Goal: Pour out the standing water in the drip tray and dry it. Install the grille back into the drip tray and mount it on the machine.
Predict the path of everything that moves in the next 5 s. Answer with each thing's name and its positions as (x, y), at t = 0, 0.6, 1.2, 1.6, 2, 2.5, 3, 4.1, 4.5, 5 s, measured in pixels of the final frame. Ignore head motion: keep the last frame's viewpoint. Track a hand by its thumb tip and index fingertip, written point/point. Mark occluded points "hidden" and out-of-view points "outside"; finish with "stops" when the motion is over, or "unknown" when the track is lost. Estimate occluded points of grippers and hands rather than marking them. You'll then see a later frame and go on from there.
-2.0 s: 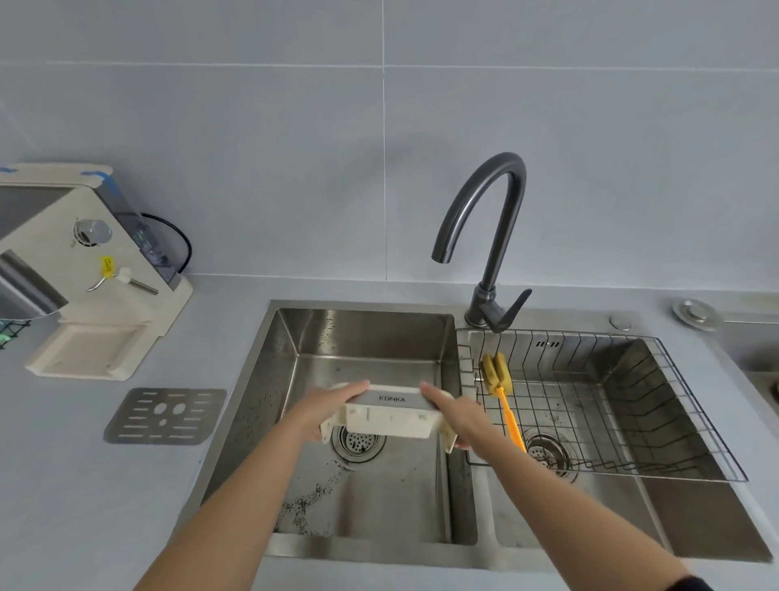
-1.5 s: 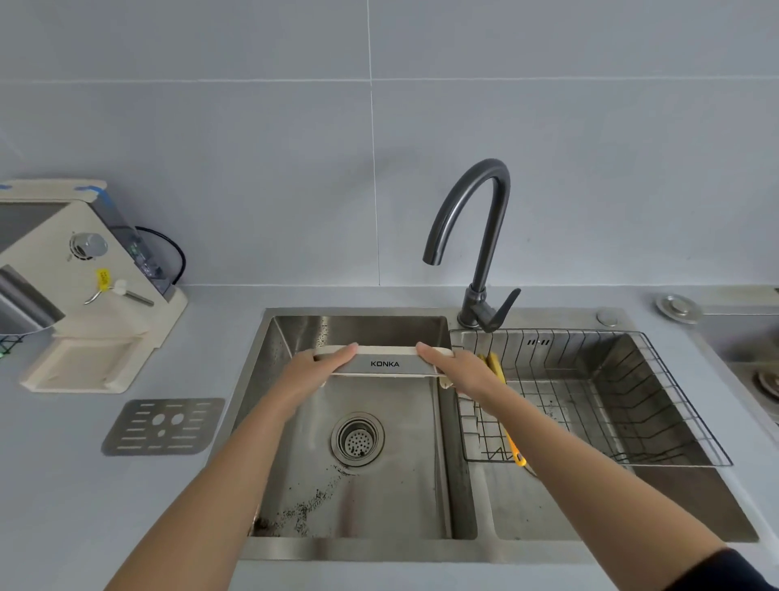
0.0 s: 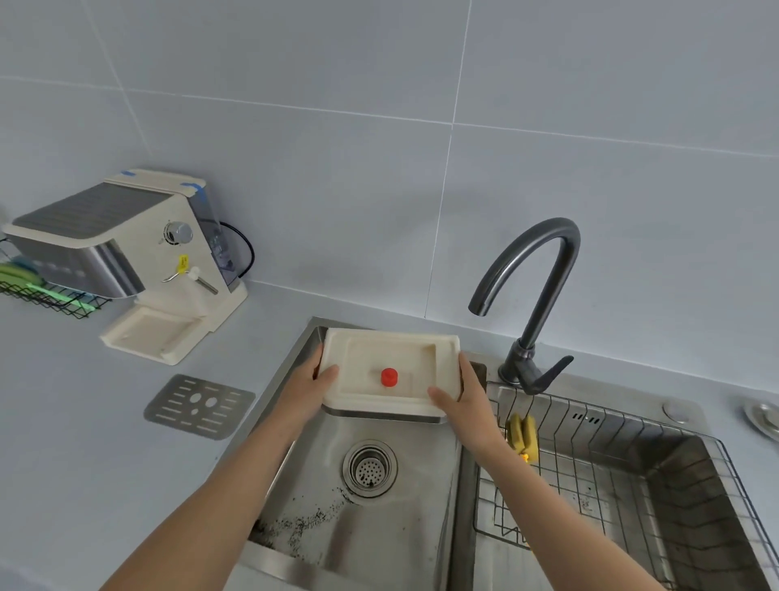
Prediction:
cream plastic drip tray: (389, 373) (316, 394) (205, 404) (146, 450) (144, 472) stops
slotted metal grille: (200, 406) (200, 406) (200, 406) (200, 406) (200, 406) (200, 406) (198, 406) (199, 398) (169, 415) (138, 460)
left hand: (336, 366)/(336, 341) (257, 391)/(264, 367) (153, 391)/(171, 374) (92, 430)/(114, 412) (91, 456)/(112, 436) (120, 410)/(133, 377) (172, 417)/(198, 372) (171, 405)/(184, 369) (145, 391)/(151, 377) (119, 435)/(102, 423)
right hand: (427, 386)/(449, 348) (350, 410)/(377, 368) (223, 424)/(246, 387) (155, 479)/(206, 437) (149, 499)/(204, 452) (182, 432)/(225, 403) (208, 430)/(245, 387) (219, 404)/(255, 385) (200, 414)/(227, 401) (174, 458)/(204, 445)

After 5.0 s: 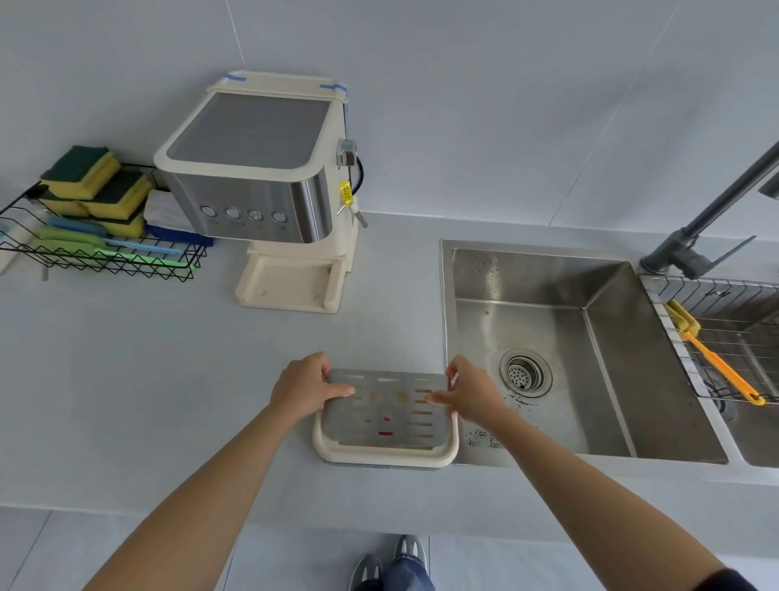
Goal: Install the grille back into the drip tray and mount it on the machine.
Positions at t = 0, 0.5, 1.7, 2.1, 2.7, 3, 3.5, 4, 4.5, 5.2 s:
cream plastic drip tray: (386, 424) (386, 424) (387, 421) (386, 420) (384, 384) (365, 349) (293, 316) (277, 305) (285, 299) (290, 291)
slotted metal grille: (387, 408) (387, 415) (384, 419) (384, 421) (384, 382) (365, 345) (284, 308) (262, 293) (271, 288) (279, 278)
left hand: (353, 389)/(327, 382) (355, 390)/(327, 381) (359, 428)/(343, 378) (359, 476)/(346, 390) (355, 427)/(330, 352) (339, 392)/(308, 323) (265, 352)/(243, 291) (245, 337)/(234, 279) (250, 325)/(244, 270) (259, 310)/(257, 264)
right hand: (424, 398)/(447, 380) (422, 405)/(447, 388) (416, 428)/(444, 382) (402, 480)/(447, 398) (411, 429)/(431, 364) (395, 389)/(409, 329) (310, 348)/(327, 291) (285, 336)/(310, 287) (294, 327)/(321, 285) (303, 311)/(326, 278)

